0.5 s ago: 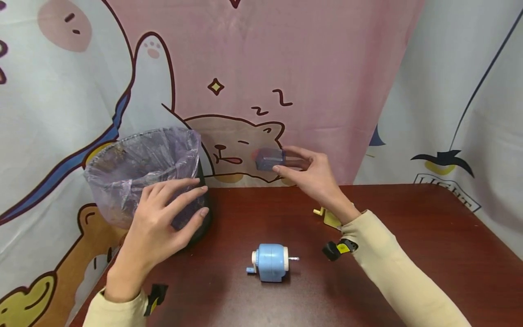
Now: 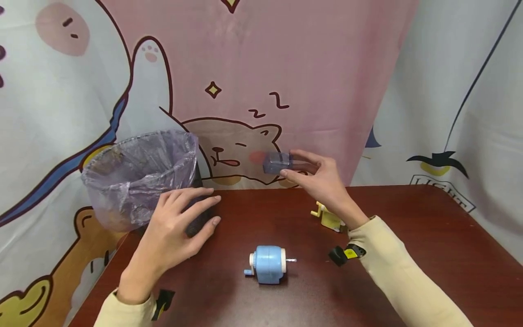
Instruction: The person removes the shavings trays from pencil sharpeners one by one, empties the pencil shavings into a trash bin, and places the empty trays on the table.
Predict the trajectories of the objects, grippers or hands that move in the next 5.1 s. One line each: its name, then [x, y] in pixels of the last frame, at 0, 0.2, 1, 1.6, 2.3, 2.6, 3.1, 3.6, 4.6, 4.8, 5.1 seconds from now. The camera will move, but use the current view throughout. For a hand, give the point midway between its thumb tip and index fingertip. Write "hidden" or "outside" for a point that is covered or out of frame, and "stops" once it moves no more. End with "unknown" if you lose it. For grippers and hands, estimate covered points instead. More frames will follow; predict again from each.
translucent blue shavings tray: [277, 163] [281, 164] [288, 170] [292, 180] [296, 188] [298, 192] [301, 199] [304, 206] [309, 222] [310, 225] [312, 229]
left hand: [223, 208] [229, 213] [242, 224] [244, 228] [245, 234] [245, 234] [246, 237] [246, 240] [247, 247] stops
right hand: [291, 162] [295, 163] [303, 170] [307, 179] [311, 188] [313, 192] [315, 200] [317, 207] [322, 223] [324, 225] [326, 229]

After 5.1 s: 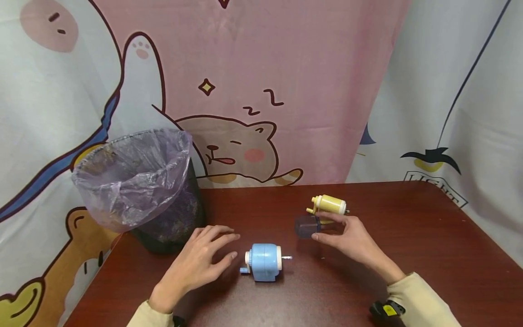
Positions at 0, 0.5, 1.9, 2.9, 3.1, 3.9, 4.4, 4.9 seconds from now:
translucent blue shavings tray: [306, 227] [306, 236] [297, 262] [298, 268] stops
left hand: [243, 247] [243, 249] [239, 250] [242, 247] [245, 245] [265, 238] [279, 228] [297, 225]
right hand: [321, 227] [319, 234] [309, 260] [311, 268] [314, 266] [340, 260] [352, 262] [359, 261]

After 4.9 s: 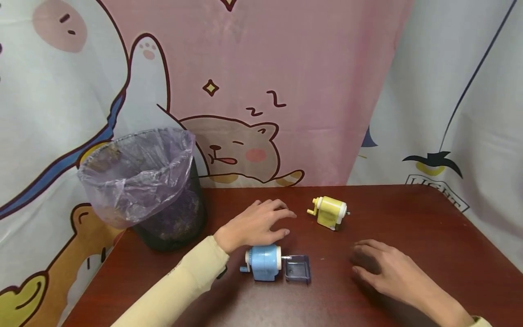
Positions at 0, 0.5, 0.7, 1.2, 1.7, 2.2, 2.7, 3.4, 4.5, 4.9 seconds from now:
left hand: [297, 225] [314, 222] [320, 221] [321, 220] [331, 208] [345, 199] [347, 210] [348, 213] [343, 213] [349, 212]

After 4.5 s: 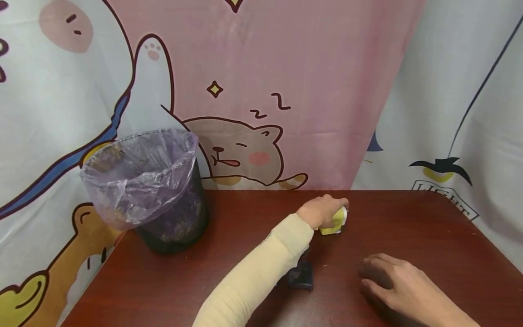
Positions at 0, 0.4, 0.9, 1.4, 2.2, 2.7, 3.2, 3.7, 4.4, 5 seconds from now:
yellow pencil sharpener: [332, 219] [336, 217] [343, 225] [343, 240] [336, 247] [307, 229] [287, 223] [278, 222] stops
left hand: [347, 219] [353, 217] [362, 227] [362, 242] [355, 250] [325, 229] [303, 223] [294, 222] stops
right hand: [366, 279] [370, 275] [373, 271] [376, 260] [355, 253] [323, 233] [303, 227] [296, 225] [294, 231] [296, 230]

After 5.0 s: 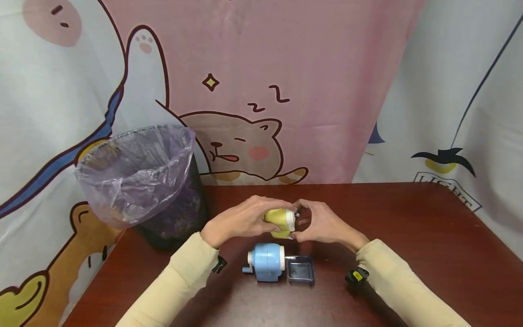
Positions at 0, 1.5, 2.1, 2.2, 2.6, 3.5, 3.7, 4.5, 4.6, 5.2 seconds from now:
right hand: [296, 225] [298, 224] [299, 223] [299, 224] [300, 225] [306, 224] [305, 225] [310, 226] [311, 226] [315, 226]

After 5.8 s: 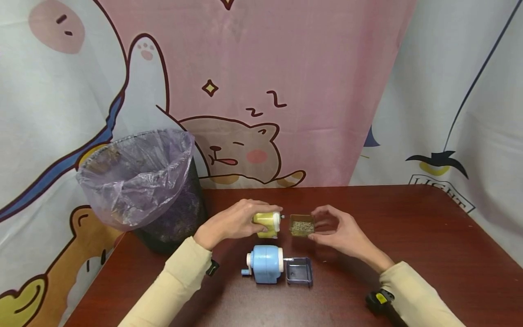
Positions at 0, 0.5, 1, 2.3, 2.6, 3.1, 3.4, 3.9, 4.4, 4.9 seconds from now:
translucent yellow shavings tray: [302, 225] [306, 224] hidden [311, 221] [312, 221] [312, 220] [312, 219] [314, 220] [314, 218] [308, 212]
left hand: [281, 222] [281, 224] [282, 225] [276, 212] [262, 200] [218, 188] [177, 181] [137, 178] [151, 191] [151, 187]

